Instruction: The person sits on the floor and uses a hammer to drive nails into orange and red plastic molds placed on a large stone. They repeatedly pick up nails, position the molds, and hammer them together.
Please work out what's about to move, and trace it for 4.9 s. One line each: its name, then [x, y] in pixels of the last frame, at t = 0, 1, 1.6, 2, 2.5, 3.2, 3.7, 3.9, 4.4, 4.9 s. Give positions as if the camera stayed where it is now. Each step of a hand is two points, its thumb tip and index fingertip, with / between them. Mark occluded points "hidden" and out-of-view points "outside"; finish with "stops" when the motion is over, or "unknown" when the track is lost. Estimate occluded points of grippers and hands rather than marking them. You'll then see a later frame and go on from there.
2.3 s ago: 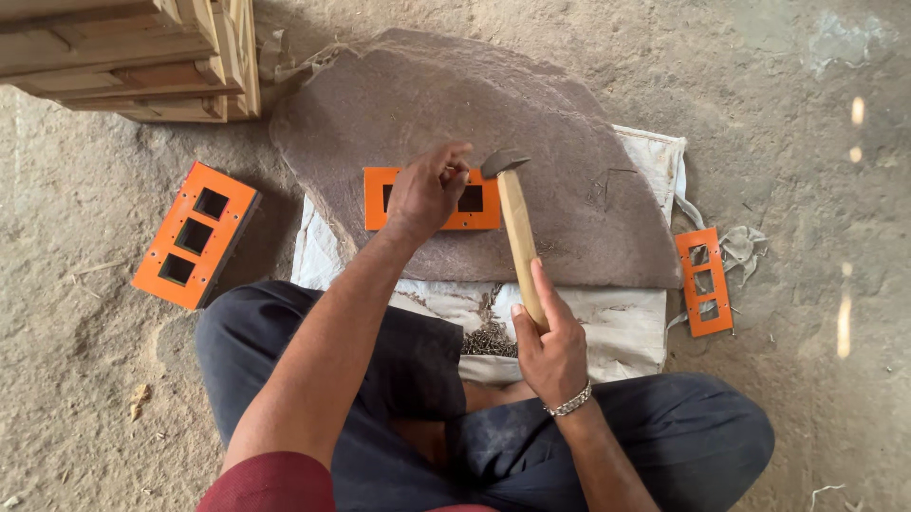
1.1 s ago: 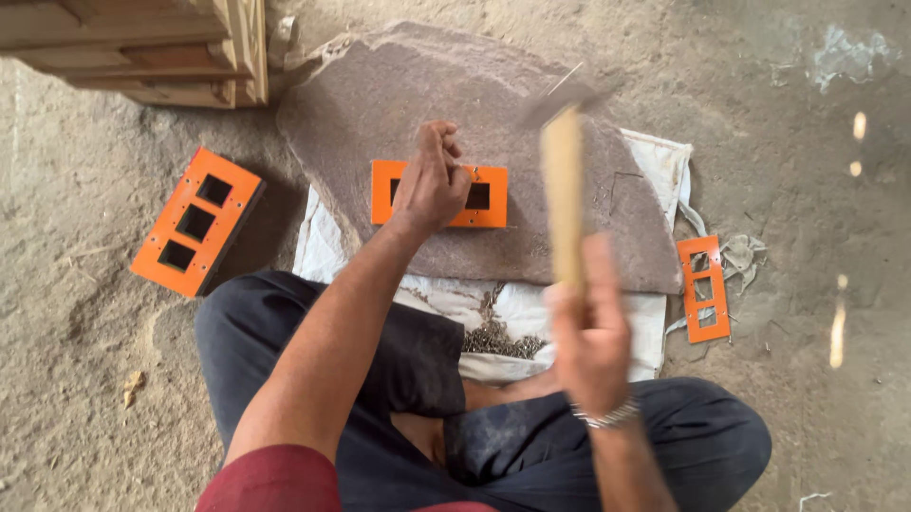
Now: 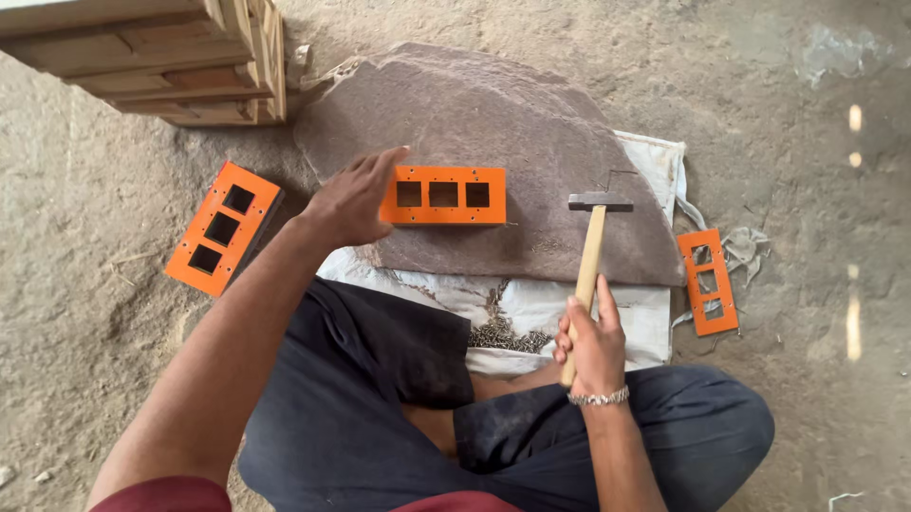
hammer with wooden handle: [591, 263] [592, 271] [588, 272] [589, 264] [586, 240] [500, 212] [487, 214] [492, 208] [469, 207] [575, 243]
wooden box with orange faceplate: [441, 196] [479, 199] stops
left hand: [391, 228]/[403, 146] [521, 353]/[519, 350] [484, 270]/[485, 266] [437, 168]/[446, 160] [450, 174]/[449, 169] [448, 171]/[440, 147] [449, 172]/[429, 141] [445, 174]/[425, 141] [432, 166]/[420, 139] [459, 230]/[469, 164]
right hand: [571, 303]/[597, 275] [580, 294]/[587, 270] [579, 293]/[586, 269] [579, 293]/[584, 269] [560, 301]/[592, 267] [503, 287]/[521, 243] [495, 285]/[509, 242] [498, 277]/[517, 229] [493, 268]/[502, 228] [553, 297]/[588, 262]

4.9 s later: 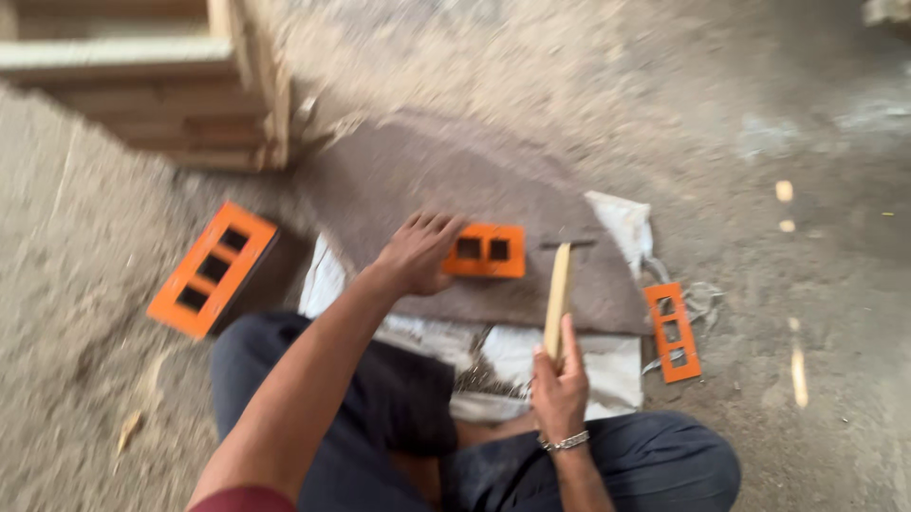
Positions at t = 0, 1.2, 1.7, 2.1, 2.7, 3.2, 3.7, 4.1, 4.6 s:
hammer with wooden handle: [558, 296] [558, 310] [526, 309] [537, 312] [541, 309] [540, 302] [522, 280] stops
wooden box with orange faceplate: [468, 250] [445, 256] stops
left hand: [449, 279]/[461, 219] [489, 328]/[500, 301] [480, 390]/[477, 385] [492, 354]/[480, 354] [466, 230]/[471, 223] [473, 239]/[474, 233] [473, 236]/[478, 220] [473, 236]/[459, 202] [470, 236]/[458, 202]
right hand: [538, 347]/[569, 314] [533, 343]/[561, 316] [511, 351]/[533, 317] [522, 348]/[545, 315] [523, 344]/[546, 316] [519, 347]/[547, 315] [512, 347]/[532, 309] [508, 341]/[524, 302] [512, 339]/[530, 301]

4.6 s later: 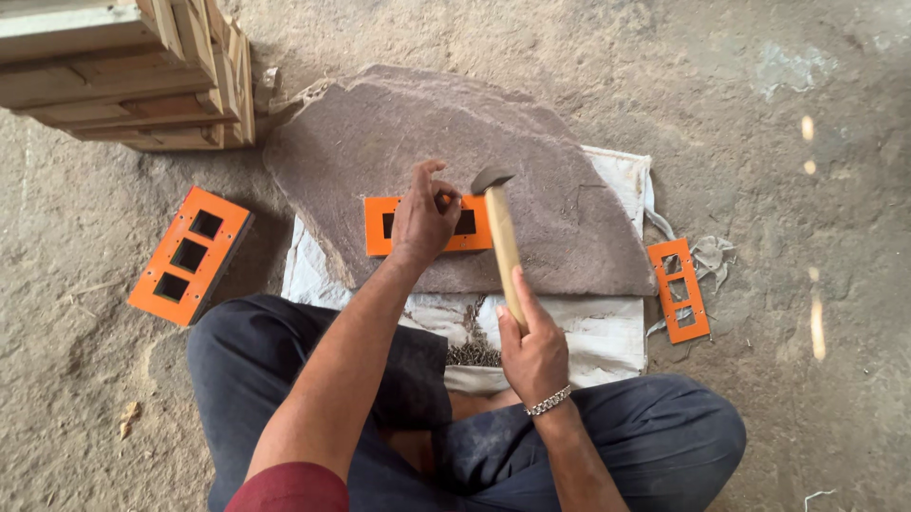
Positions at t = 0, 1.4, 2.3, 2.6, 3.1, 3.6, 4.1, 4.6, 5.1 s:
hammer with wooden handle: [504, 239] [543, 225] [537, 275] [542, 278] [552, 282] [547, 281] [498, 265] [459, 265] [430, 242]
left hand: [455, 201]/[439, 165] [436, 191]/[436, 171] [495, 309]/[499, 295] [461, 334]/[465, 320] [419, 256]/[411, 250] [389, 197]/[392, 192] [390, 202]/[397, 193] [390, 201]/[396, 196] [386, 199]/[376, 166]
right hand: [500, 309]/[518, 267] [523, 310]/[554, 269] [512, 313]/[537, 291] [522, 317]/[545, 298] [528, 316]/[557, 291] [525, 315]/[555, 289] [485, 330]/[516, 289] [459, 339]/[482, 292] [440, 313]/[453, 264]

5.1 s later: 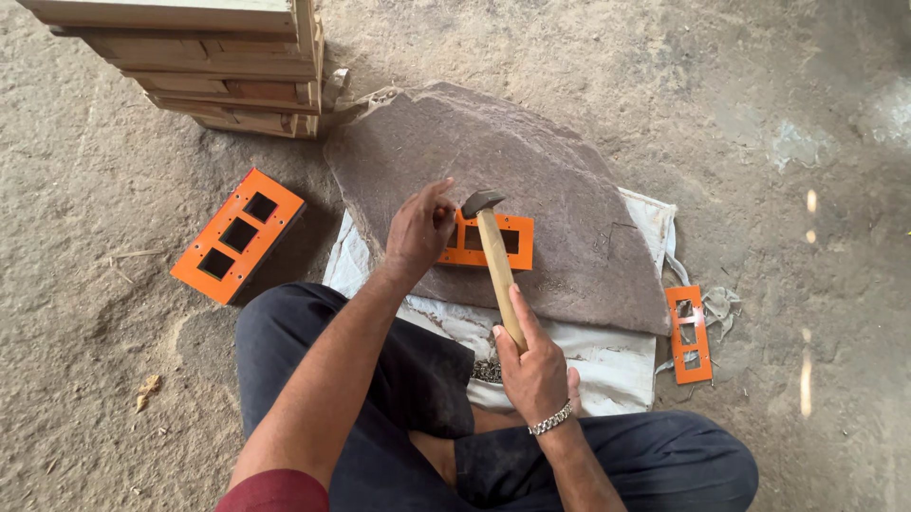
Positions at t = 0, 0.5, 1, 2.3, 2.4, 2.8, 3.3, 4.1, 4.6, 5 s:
hammer with wooden handle: [497, 260] [501, 252] [548, 216] [570, 322] [569, 323] [575, 329] [574, 317] stops
wooden box with orange faceplate: [475, 239] [475, 239] [475, 239] [521, 252] [579, 267] [801, 511] outside outside outside outside
open rectangular wooden box: [164, 11] [164, 11] [164, 11] hidden hidden hidden hidden outside [471, 246] [470, 243]
left hand: [451, 214]/[450, 182] [450, 213]/[437, 173] [433, 206]/[425, 170] [526, 283]/[507, 230] [585, 298]/[567, 253] outside/[784, 495] outside [232, 54]/[213, 20] [492, 245]/[475, 244] [479, 244]/[483, 255]
right hand: [497, 329]/[517, 284] [497, 322]/[517, 280] [545, 308]/[571, 261] [545, 355]/[556, 334] [559, 356]/[549, 337] [547, 358]/[559, 337] [547, 354]/[544, 343] [552, 345]/[567, 320] stops

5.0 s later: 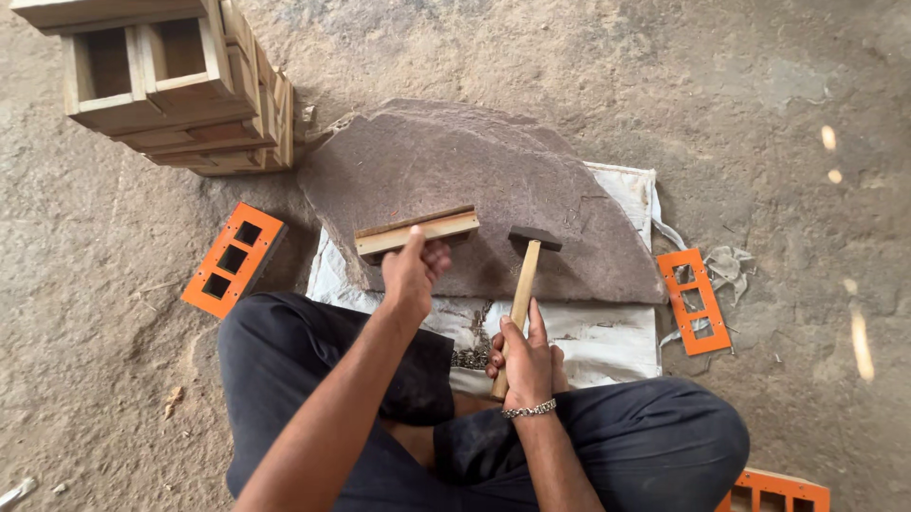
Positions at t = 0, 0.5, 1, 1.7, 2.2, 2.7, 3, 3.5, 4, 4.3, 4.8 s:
hammer with wooden handle: [522, 289] [510, 272] [529, 255] [439, 269] [501, 252] [512, 267] stops
open rectangular wooden box: [417, 233] [421, 230] [423, 228] [461, 225] [435, 228] [425, 227] [425, 227] [425, 227] [423, 234] stops
orange three-hole faceplate: [232, 259] [232, 259] [232, 259] [232, 259] [232, 259] [231, 250] [344, 218] [426, 224] stops
left hand: [420, 230]/[431, 242] [403, 237]/[408, 214] [407, 240]/[410, 217] [416, 251]/[403, 228] [397, 257]/[382, 234] [257, 270]/[223, 231] [337, 253]/[336, 216] [403, 250]/[359, 205] [396, 273]/[352, 213] [377, 267]/[364, 203] [381, 267]/[368, 207]
right hand: [505, 323]/[527, 297] [504, 328]/[532, 290] [513, 321]/[543, 282] [440, 347]/[455, 305] [489, 311]/[521, 272] [497, 296]/[519, 273] [496, 301]/[524, 281] [487, 260]/[521, 226] [450, 262]/[480, 199] [469, 259]/[448, 185] [472, 259]/[453, 181]

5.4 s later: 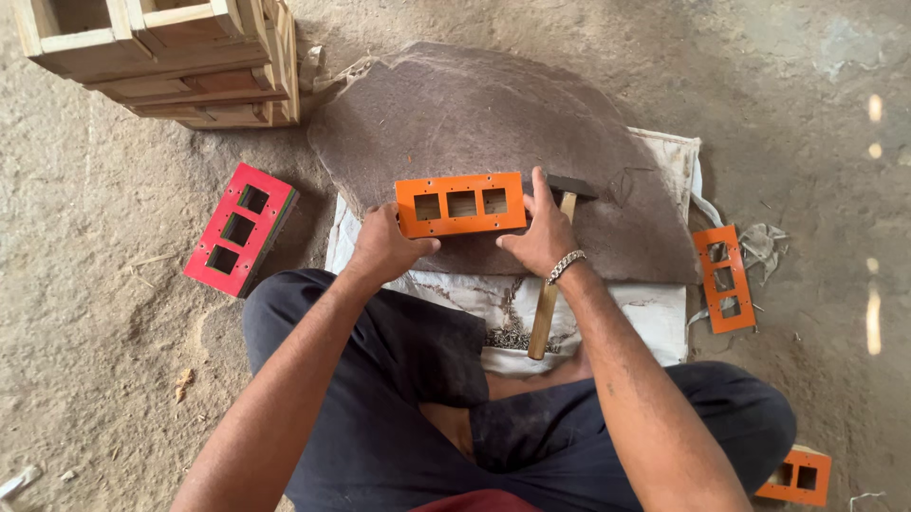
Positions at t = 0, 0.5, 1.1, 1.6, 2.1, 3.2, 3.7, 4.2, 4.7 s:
hammer with wooden handle: [557, 249] [556, 255] [582, 250] [586, 252] [580, 251] [571, 241] [539, 219] [543, 214] [571, 185]
left hand: [436, 243]/[413, 220] [494, 339]/[498, 330] [523, 336]/[520, 332] [520, 330]/[518, 328] [482, 192]/[484, 184] [492, 180]/[491, 173] [487, 177]/[477, 150] [486, 176]/[471, 149] [479, 173]/[467, 144]
right hand: [501, 240]/[545, 162] [530, 310]/[574, 279] [569, 294]/[579, 266] [567, 299]/[576, 268] [557, 302]/[569, 270] [556, 287]/[579, 255] [536, 284]/[555, 238] [540, 281]/[560, 234] [567, 273]/[597, 224]

